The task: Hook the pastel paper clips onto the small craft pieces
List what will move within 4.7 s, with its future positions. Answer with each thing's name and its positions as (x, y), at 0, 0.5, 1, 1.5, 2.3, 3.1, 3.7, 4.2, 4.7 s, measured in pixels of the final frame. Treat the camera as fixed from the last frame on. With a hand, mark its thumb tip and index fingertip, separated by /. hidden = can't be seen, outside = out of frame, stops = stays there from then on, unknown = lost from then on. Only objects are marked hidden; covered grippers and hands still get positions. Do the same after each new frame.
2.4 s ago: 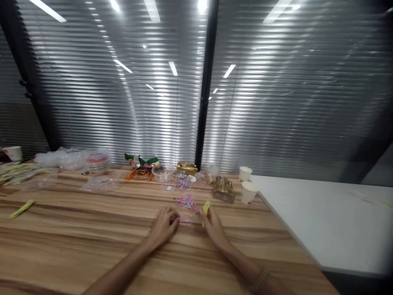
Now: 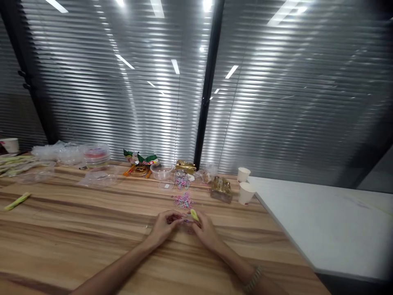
yellow paper strip bundle: (195, 216) (193, 220) (195, 217) (185, 220) (185, 221) (183, 217) (183, 218) (182, 222) (189, 211)
small pink elastic band: (185, 218) (185, 220) (189, 226) (180, 217) (177, 216) (179, 217) (181, 214) (184, 222) hidden
left hand: (183, 220)/(184, 218) (186, 225)/(187, 218) (190, 231)/(193, 233) (183, 221)/(184, 213) (181, 214)/(182, 214) (183, 217)/(183, 214) (184, 224)/(184, 210) (187, 229)/(188, 215) (187, 222)/(190, 227)
right hand: (194, 222)/(187, 215) (188, 222)/(187, 226) (191, 219)/(190, 221) (187, 225)/(180, 216) (195, 216)/(190, 209) (186, 225)/(180, 216) (189, 223)/(183, 216) (188, 225)/(183, 219) (195, 217)/(189, 218)

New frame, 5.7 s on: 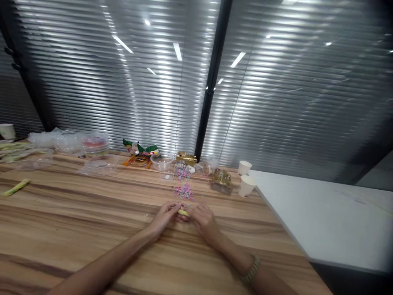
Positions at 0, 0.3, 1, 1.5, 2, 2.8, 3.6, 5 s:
yellow paper strip bundle: (184, 213) (183, 213) (196, 204) (190, 212) (193, 210) (188, 204) (184, 211) (184, 213)
small pink elastic band: hidden hidden (173, 214) (183, 212) (185, 214) (178, 205) (184, 212) (181, 207)
left hand: (184, 205)/(182, 209) (178, 200)/(175, 201) (174, 218)/(173, 215) (186, 212)/(183, 215) (188, 215)/(186, 211) (182, 207)/(180, 191) (185, 218)/(178, 186) (182, 203)/(178, 191)
right hand: (190, 216)/(184, 215) (188, 216)/(182, 213) (196, 200)/(192, 204) (184, 216)/(184, 216) (189, 210)/(188, 215) (191, 208)/(184, 203) (189, 214)/(182, 212) (189, 215)/(184, 215)

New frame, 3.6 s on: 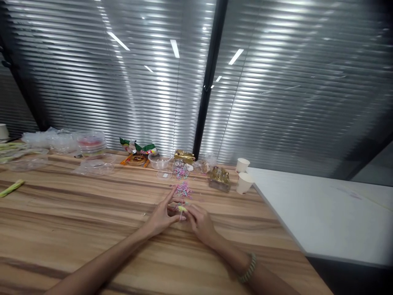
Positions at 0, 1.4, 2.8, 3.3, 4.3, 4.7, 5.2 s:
left hand: (183, 216)/(176, 185) (180, 202)/(176, 189) (180, 215)/(188, 205) (178, 213)/(179, 202) (177, 202)/(179, 202) stops
right hand: (187, 213)/(180, 210) (188, 213)/(182, 213) (188, 212)/(185, 214) (186, 214)/(183, 218) (186, 211)/(181, 205) (189, 208)/(185, 203) (190, 206)/(187, 203)

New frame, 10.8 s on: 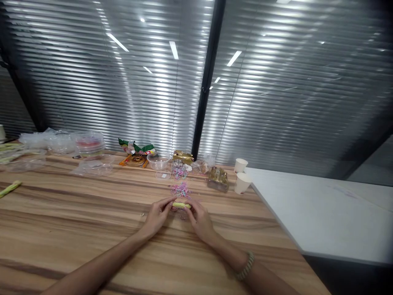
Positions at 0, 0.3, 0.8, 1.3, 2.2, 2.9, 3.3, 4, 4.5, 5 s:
left hand: (174, 203)/(178, 198) (174, 204)/(178, 198) (176, 204)/(178, 198) (179, 208)/(178, 204) (175, 204)/(175, 205) (173, 206)/(176, 203) (177, 208)/(181, 206) (175, 208)/(176, 203) stops

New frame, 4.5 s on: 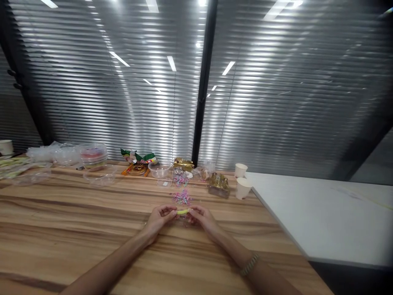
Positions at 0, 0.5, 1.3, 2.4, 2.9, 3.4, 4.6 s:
yellow paper strip bundle: (182, 212) (184, 213) (183, 214) (176, 201) (173, 203) hidden hidden
beige paper strip bundle: hidden hidden (322, 212) (319, 211) (308, 210) (294, 209) (193, 218)
left hand: (178, 213)/(177, 210) (178, 214)/(178, 211) (178, 214)/(179, 207) (177, 208)/(176, 207) (172, 208)/(171, 206) unknown
right hand: (190, 210)/(188, 211) (190, 211)/(188, 210) (189, 214)/(188, 212) (320, 216)/(320, 206) unknown

